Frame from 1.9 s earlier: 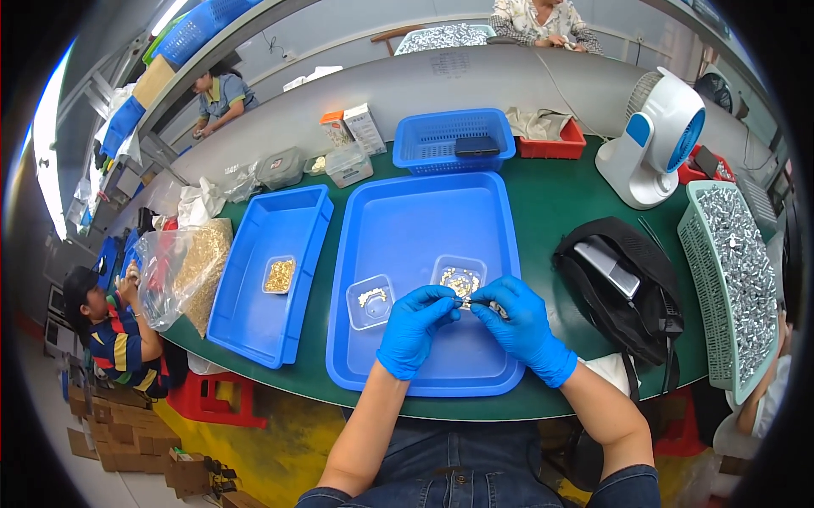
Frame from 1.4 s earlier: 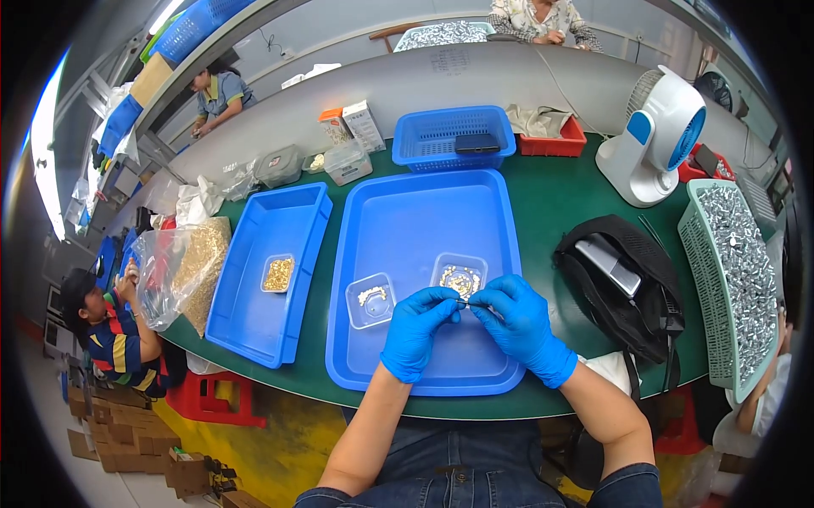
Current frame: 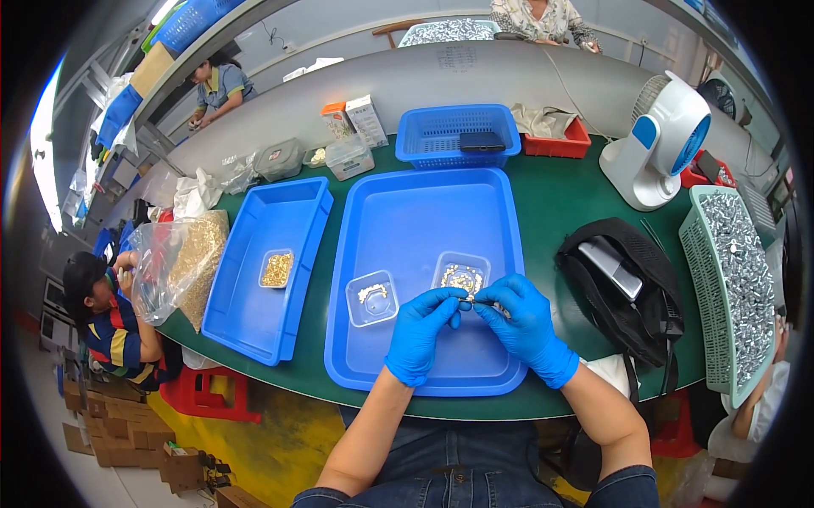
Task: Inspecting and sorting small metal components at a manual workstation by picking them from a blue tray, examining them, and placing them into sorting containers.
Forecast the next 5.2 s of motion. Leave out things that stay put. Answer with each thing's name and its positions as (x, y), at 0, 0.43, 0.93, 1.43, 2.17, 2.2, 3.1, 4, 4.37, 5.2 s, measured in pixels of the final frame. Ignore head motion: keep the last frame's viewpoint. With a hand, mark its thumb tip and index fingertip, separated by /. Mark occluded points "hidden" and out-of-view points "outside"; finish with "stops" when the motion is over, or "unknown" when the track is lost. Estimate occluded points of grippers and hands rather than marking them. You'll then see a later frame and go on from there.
tiny metal component: (466, 301) (466, 301) (467, 301) (468, 301) (467, 301) (467, 301) (376, 282) hidden hidden hidden
left hand: (453, 301)/(464, 293) (455, 301)/(462, 296) (456, 303)/(461, 297) (457, 302)/(463, 295) (458, 304)/(463, 295) (459, 304)/(464, 295) (372, 284)/(371, 279) (379, 296)/(381, 293) (378, 296)/(381, 294) (413, 289)/(415, 285)

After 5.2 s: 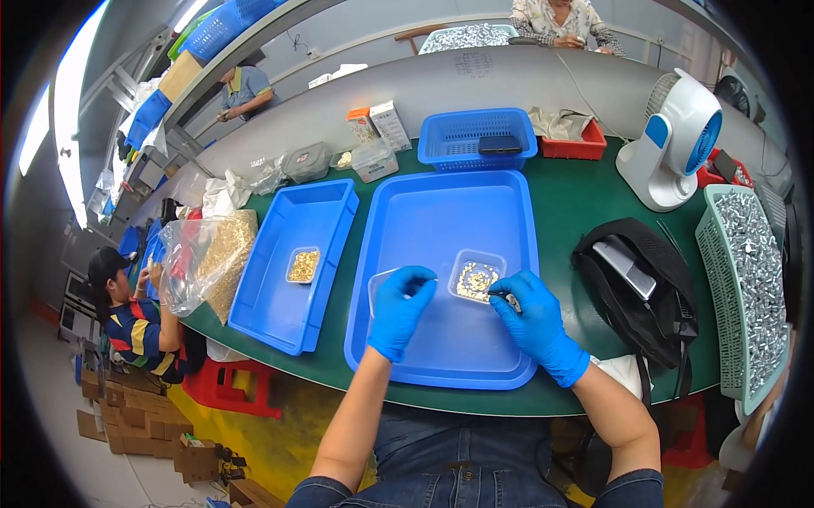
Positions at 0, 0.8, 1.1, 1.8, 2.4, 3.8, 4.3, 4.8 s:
tiny metal component: (436, 279) (477, 298) (477, 298) (479, 300) (477, 299) (485, 299) hidden hidden
left hand: (432, 286)/(433, 282) (467, 300)/(471, 294) (469, 301)/(472, 293) (474, 305)/(474, 295) (471, 305)/(475, 293) (476, 304)/(479, 293) (459, 301)/(464, 295) (455, 291)/(458, 284)

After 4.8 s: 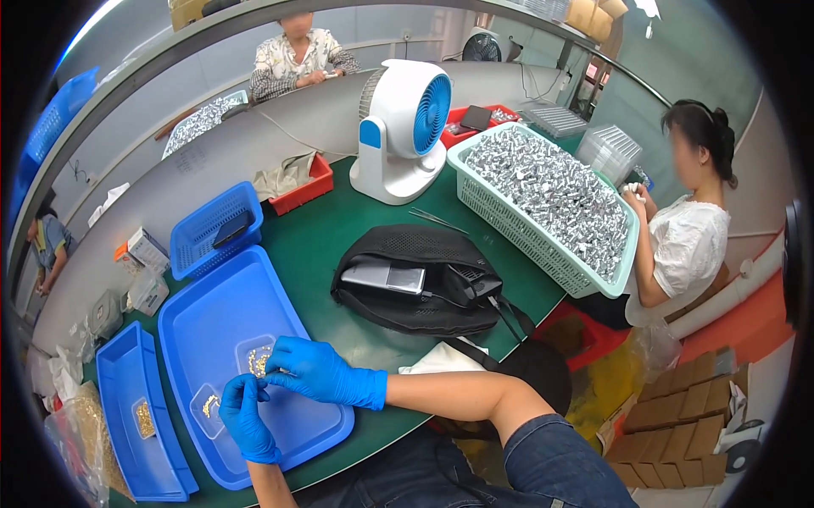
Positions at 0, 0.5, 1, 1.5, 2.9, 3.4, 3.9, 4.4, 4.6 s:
small pick tool with white wrapped handle: hidden hidden hidden hidden hidden (389, 333) (299, 394) stops
silver metal cap: hidden hidden hidden hidden (320, 390) (308, 385) (277, 413) stops
silver metal cap: hidden hidden hidden hidden hidden (363, 335) (280, 406) stops
left hand: (252, 383)/(251, 375) (258, 369)/(254, 360) (273, 375)/(272, 368) (276, 377)/(276, 370) (325, 393)/(324, 377) (316, 393)/(309, 374) (288, 416)/(275, 406) stops
right hand: (272, 378)/(271, 369) (327, 325)/(309, 313) (565, 192)/(561, 182) (558, 205)/(560, 194) (539, 198)/(544, 191) (367, 337)/(362, 328) (288, 408)/(277, 400) stops

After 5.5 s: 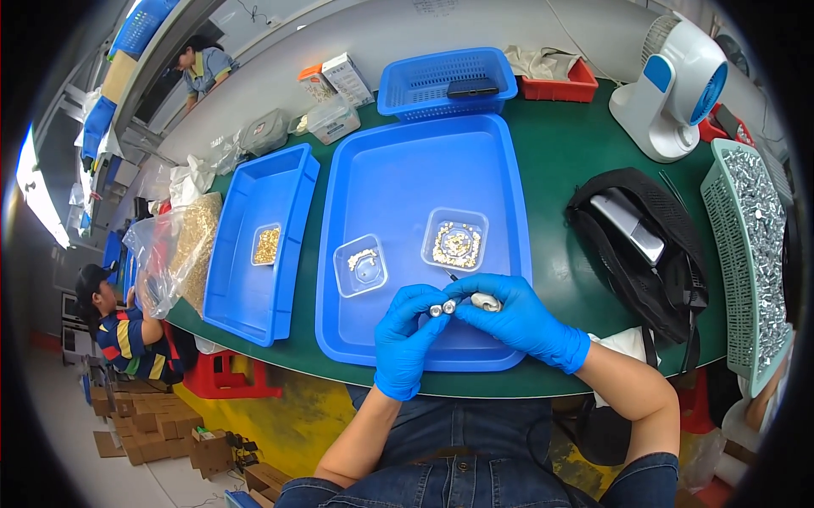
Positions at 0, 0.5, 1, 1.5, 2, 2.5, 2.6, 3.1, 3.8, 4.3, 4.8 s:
small pick tool with white wrapped handle: (483, 301) (479, 307) (487, 302) (488, 302) (487, 305) (449, 313) (448, 318) hidden hidden hidden (645, 373)
silver metal cap: (435, 310) (431, 323) (361, 363) (364, 364) (366, 365) (392, 337) (414, 331) hidden hidden (762, 262) (623, 359)
silver metal cap: (449, 306) (444, 321) (369, 358) (373, 359) (377, 360) (405, 333) hidden hidden hidden hidden hidden
silver metal cap: hidden hidden hidden hidden hidden hidden hidden hidden hidden (772, 281) (634, 362)
left hand: (447, 319)/(444, 298) (438, 332)/(439, 311) (366, 364)/(362, 349) unknown
right hand: (457, 311)/(446, 293) (455, 325)/(446, 303) (466, 316)/(454, 298) (468, 307)/(455, 295) (462, 312)/(449, 300) (434, 328)/(428, 301) (436, 341)/(432, 312) (618, 361)/(618, 343) (750, 282)/(754, 274) (767, 286)/(774, 281) (632, 371)/(640, 353)

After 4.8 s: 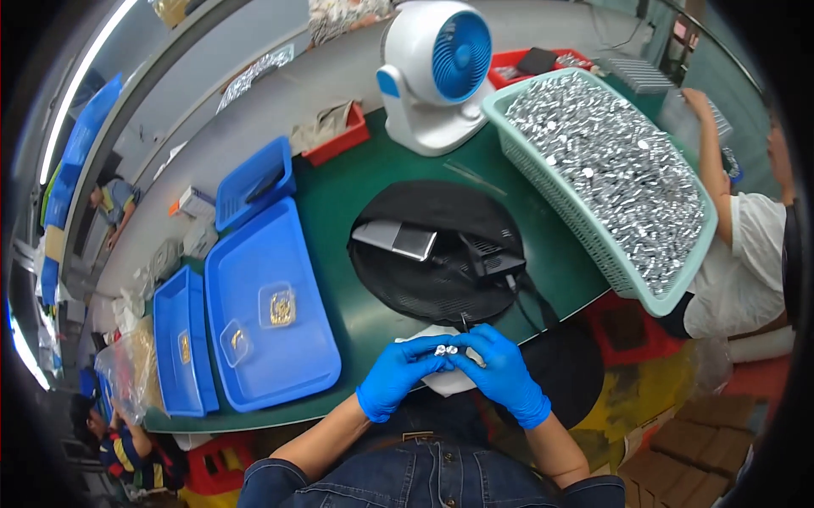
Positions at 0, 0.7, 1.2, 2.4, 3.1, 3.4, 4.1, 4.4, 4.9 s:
small pick tool with white wrapped handle: (473, 354) (442, 372) (445, 374) (576, 297) (629, 253) (647, 236) (533, 326) (444, 356) (442, 358)
silver metal cap: (441, 351) (406, 370) (405, 377) hidden hidden hidden (496, 308) (407, 348) (407, 356)
silver metal cap: (452, 349) (415, 368) (416, 376) (555, 277) hidden hidden hidden hidden hidden
silver metal cap: hidden hidden hidden hidden hidden hidden (512, 307) (419, 348) (418, 353)
left hand: (445, 360)/(453, 339) (409, 379)/(396, 340) (409, 388)/(399, 351) (435, 381)/(437, 346) (525, 323)/(539, 303) (576, 176)/(571, 167) (484, 311)/(490, 291) (411, 357)/(408, 340) (417, 365)/(413, 349)
right hand: (455, 357)/(454, 340) (419, 377)/(418, 359) (417, 384)/(419, 368) (555, 285)/(563, 266) (608, 172)/(611, 157) (626, 224)/(635, 214) (515, 312)/(515, 297) (419, 358)/(418, 344) (418, 363)/(417, 348)

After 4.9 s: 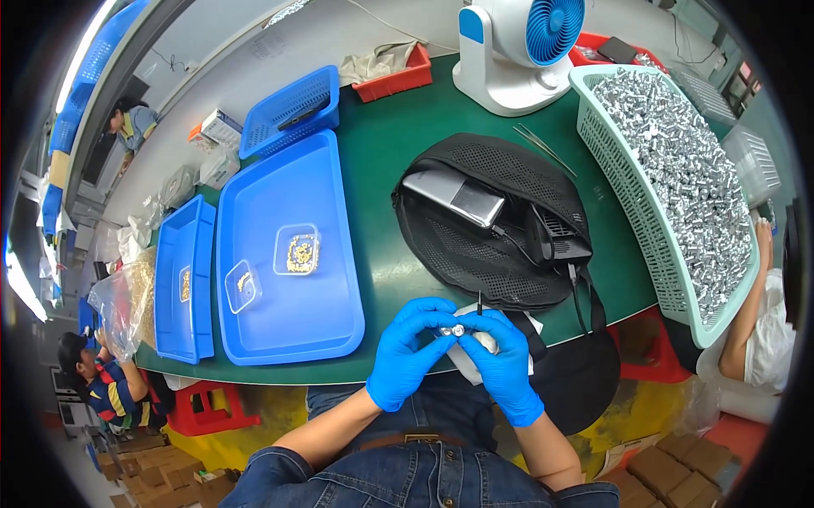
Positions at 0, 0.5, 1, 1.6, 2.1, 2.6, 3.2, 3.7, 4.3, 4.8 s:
small pick tool with white wrapped handle: (485, 340) (484, 342) (483, 347) hidden hidden hidden (711, 236) (700, 298) (535, 327) (476, 343)
silver metal cap: (445, 331) (446, 334) (445, 333) hidden hidden hidden (642, 171) (641, 147) (500, 299) (435, 336)
silver metal cap: hidden hidden hidden hidden hidden hidden hidden (692, 270) (513, 305) (447, 333)
left hand: (454, 343)/(454, 324) (457, 345)/(457, 328) (453, 345)/(456, 329) (449, 356)/(458, 341) (477, 347)/(491, 333) (455, 334)/(468, 319) (646, 179)/(644, 161) (652, 157)/(649, 143) (502, 313)/(506, 291) (442, 344)/(444, 326)
right hand: (456, 342)/(458, 324) (457, 342)/(459, 323) (456, 345)/(458, 323) (456, 351)/(446, 325) (710, 261)/(726, 242) (664, 179)/(669, 169) (702, 220)/(706, 210) (692, 278)/(699, 264) (515, 316)/(517, 299) (449, 343)/(448, 325)

